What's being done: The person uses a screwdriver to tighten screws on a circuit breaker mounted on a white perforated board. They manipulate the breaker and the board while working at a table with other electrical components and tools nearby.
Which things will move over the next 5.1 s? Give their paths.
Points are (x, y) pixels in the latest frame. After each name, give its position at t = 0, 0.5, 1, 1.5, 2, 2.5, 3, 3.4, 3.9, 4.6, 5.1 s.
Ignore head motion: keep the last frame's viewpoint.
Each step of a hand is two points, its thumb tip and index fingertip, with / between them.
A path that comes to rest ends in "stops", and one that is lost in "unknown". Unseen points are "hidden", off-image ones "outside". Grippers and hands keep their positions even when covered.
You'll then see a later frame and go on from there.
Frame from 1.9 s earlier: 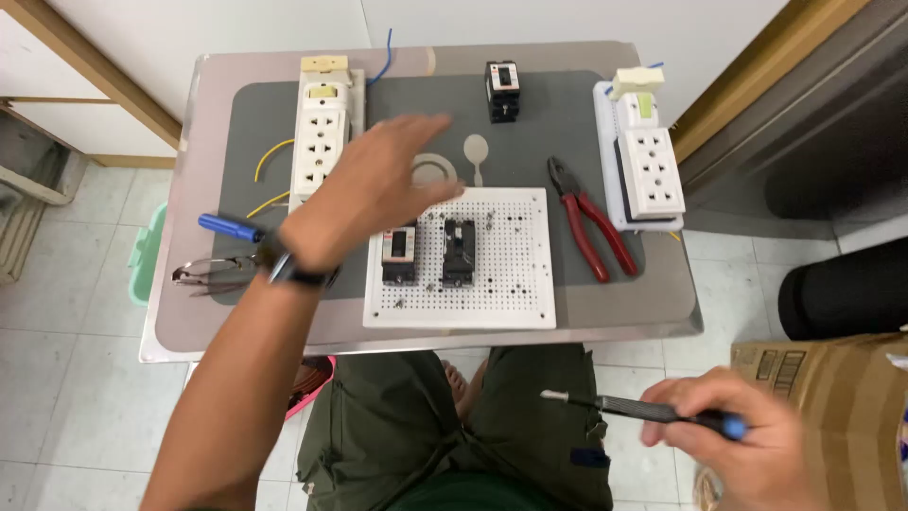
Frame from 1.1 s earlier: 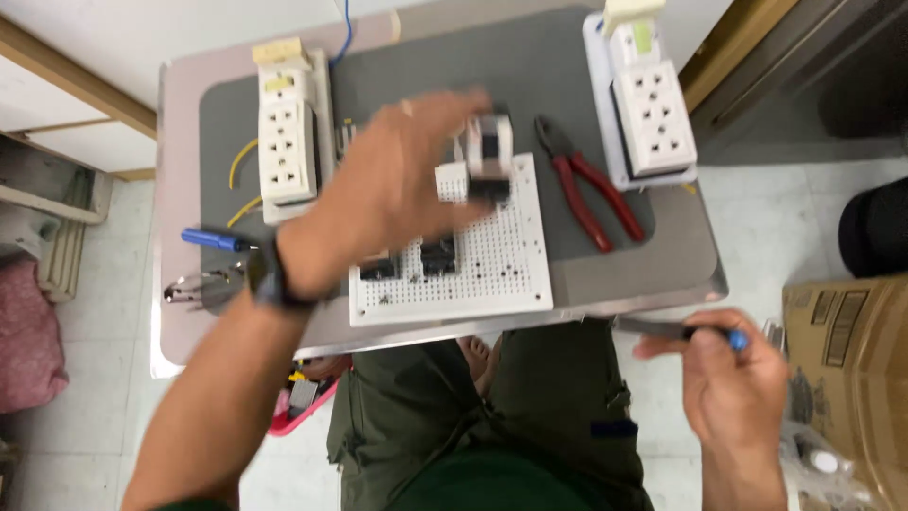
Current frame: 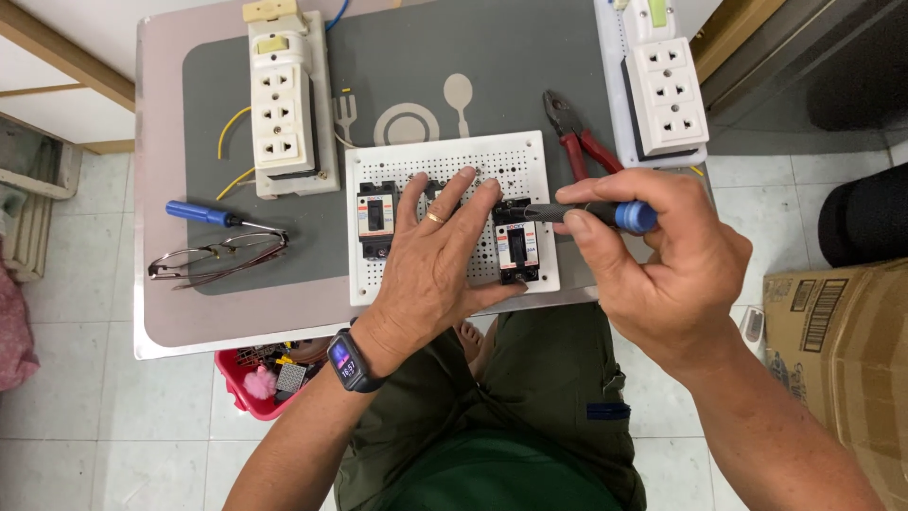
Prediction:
black circuit breaker with white label: (516, 243) (510, 255) (510, 264) (503, 248) (506, 247) (506, 247) (507, 250) (503, 249) (504, 250) (507, 248) (512, 249)
black screwdriver with blue cap: (575, 213) (506, 185) (504, 180) (503, 175) (494, 171) (485, 166) (492, 178) (495, 174) (493, 172) (498, 167) (499, 167)
left hand: (517, 288)/(492, 189) (517, 302)/(493, 193) (526, 295)/(473, 191) (525, 289)/(471, 188) (525, 289)/(476, 193) (525, 289)/(472, 191) (527, 290)/(473, 194) stops
right hand: (578, 210)/(598, 187) (469, 177)/(513, 180) (488, 178)/(463, 166) (469, 168)/(493, 170) (498, 165)/(450, 134) (471, 145)/(446, 150) (455, 172)/(458, 145) (473, 142)/(480, 150) (464, 161)/(465, 140) (486, 155)/(456, 135) (463, 161)/(469, 134)

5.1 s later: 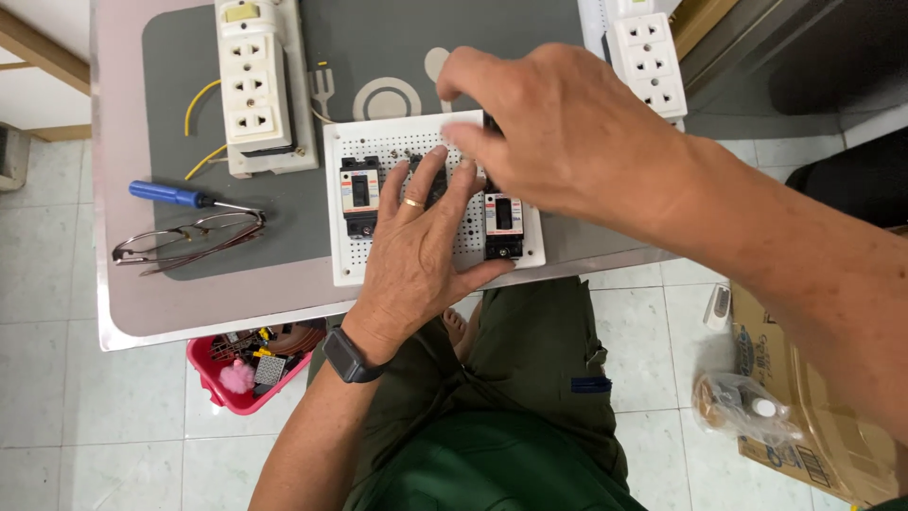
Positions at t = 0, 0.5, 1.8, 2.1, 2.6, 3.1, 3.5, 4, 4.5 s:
black circuit breaker with white label: (504, 217) (507, 216) (495, 241) (514, 229) (514, 223) stops
black screwdriver with blue cap: (492, 131) (503, 137) hidden (510, 154) (514, 152) (513, 147) (518, 145) (507, 148) (509, 140)
left hand: (516, 259)/(468, 166) (517, 260)/(474, 161) (507, 363)/(498, 335) (544, 277)/(478, 181) (532, 257)/(479, 155) (546, 258)/(471, 168) (542, 258)/(471, 167) stops
right hand: (456, 124)/(462, 96) (509, 121)/(473, 99) (491, 124)/(483, 112) (494, 142)/(459, 116) (500, 139)/(483, 129) (488, 144)/(478, 114) (502, 130)/(479, 121) (511, 158)/(456, 117) (476, 146)/(462, 106)

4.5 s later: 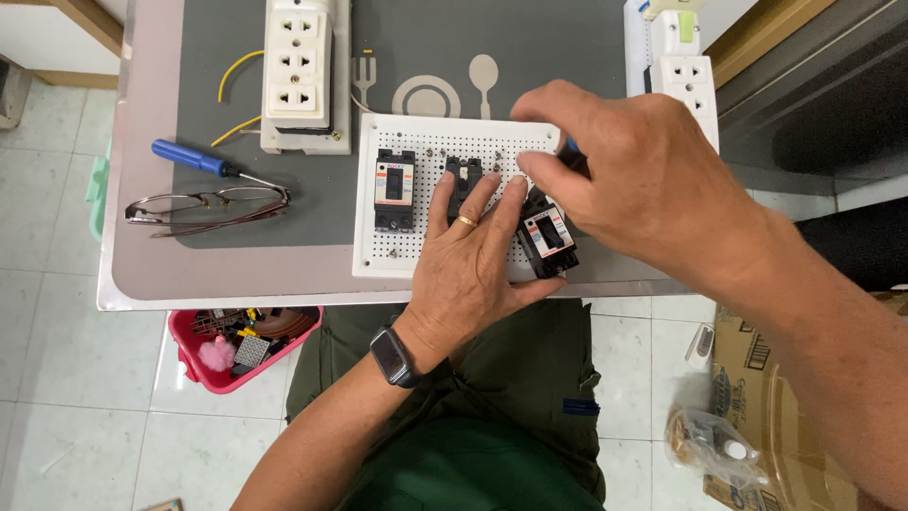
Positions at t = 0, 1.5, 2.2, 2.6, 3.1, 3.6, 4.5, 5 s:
black screwdriver with blue cap: (566, 159) (566, 164) (567, 172) (564, 179) (558, 168) (548, 166) (553, 165) (548, 175)
left hand: (561, 277)/(518, 182) (570, 275)/(515, 196) (562, 276)/(526, 234) (557, 274)/(538, 239) (557, 273)/(535, 239) (557, 272)/(536, 237) (558, 270)/(538, 232) (562, 275)/(540, 229)
right hand: (531, 159)/(525, 118) (526, 154)/(540, 136) (551, 181)/(559, 140) (558, 183)/(534, 148) (539, 152)/(545, 150) (541, 166)/(502, 126) (516, 141)/(544, 153) (543, 176)/(485, 139)

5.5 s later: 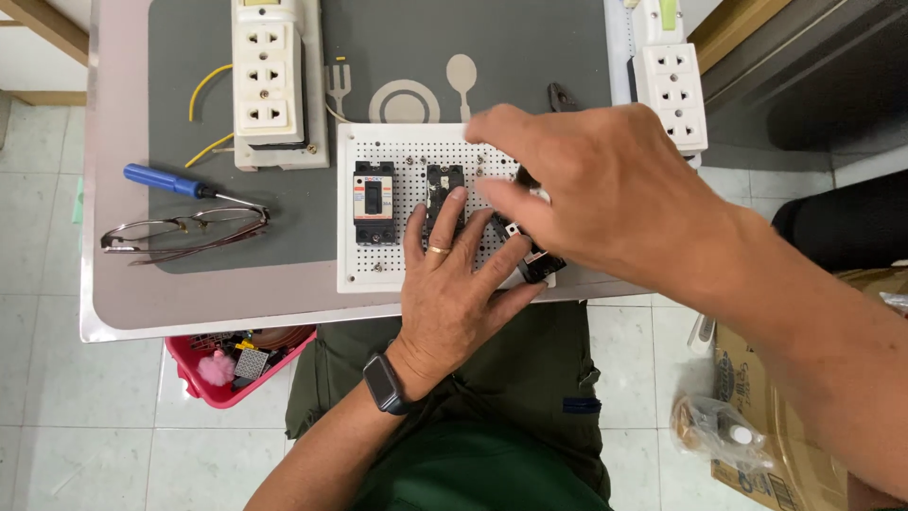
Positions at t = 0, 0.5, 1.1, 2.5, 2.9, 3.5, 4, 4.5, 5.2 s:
black screwdriver with blue cap: (526, 179) (525, 191) (520, 188) (525, 175) (531, 197) (519, 177) (522, 169) stops
right hand: (497, 175)/(485, 134) (497, 181)/(494, 154) (510, 198)/(461, 157) (507, 174)/(481, 128) (527, 188)/(466, 156) (524, 182)/(467, 129) (529, 170)/(472, 139) (501, 157)/(457, 152) (483, 142)/(491, 137)

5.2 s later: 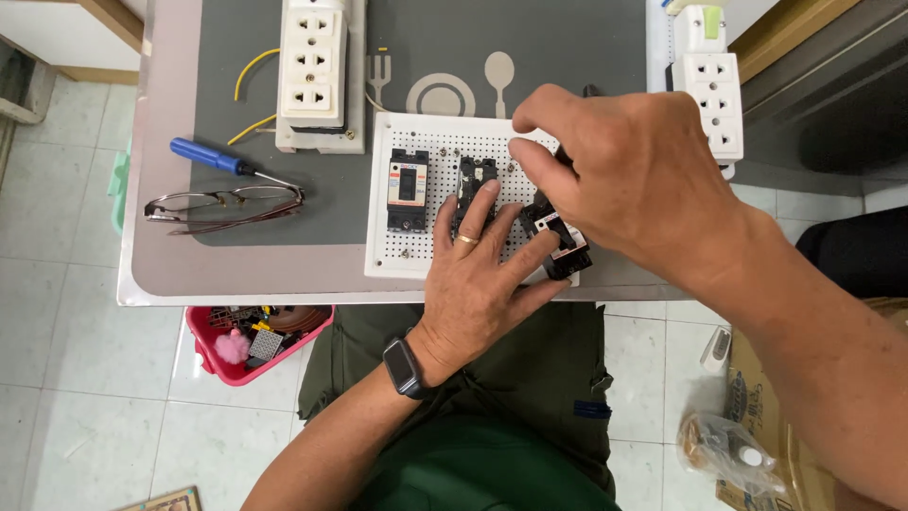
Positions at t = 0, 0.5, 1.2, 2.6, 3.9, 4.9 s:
black screwdriver with blue cap: (560, 160) (564, 177) (561, 170) (572, 166) (560, 173) (564, 178)
right hand: (524, 135)/(532, 131) (556, 160)/(506, 120) (565, 165)/(507, 119) (556, 147)/(530, 118) (558, 182)/(495, 117) (565, 182)/(526, 144)

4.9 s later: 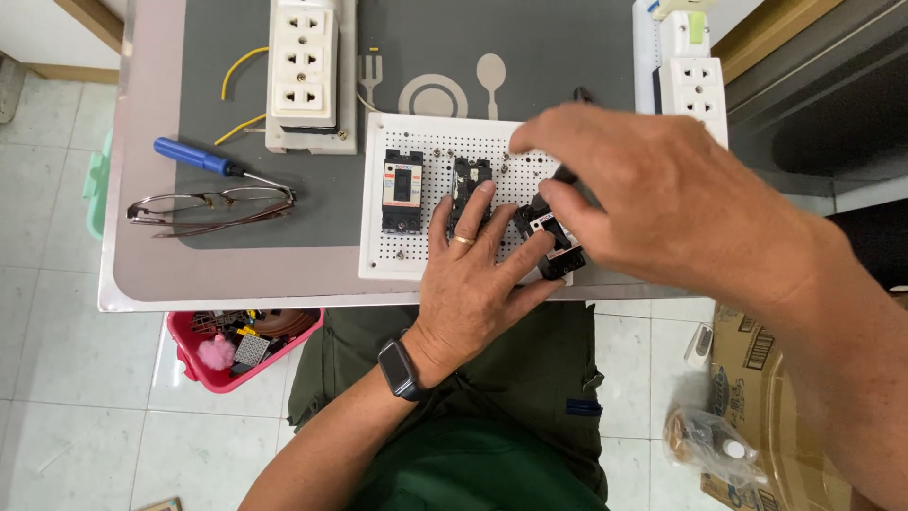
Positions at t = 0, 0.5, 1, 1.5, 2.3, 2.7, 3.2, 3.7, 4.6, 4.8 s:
right hand: (563, 181)/(524, 143) (528, 161)/(535, 129) (549, 177)/(502, 157) (519, 190)/(498, 128) (563, 178)/(503, 125) (536, 154)/(527, 138) (545, 156)/(540, 141) (580, 161)/(540, 144) (568, 158)/(545, 158) (563, 166)/(556, 164)

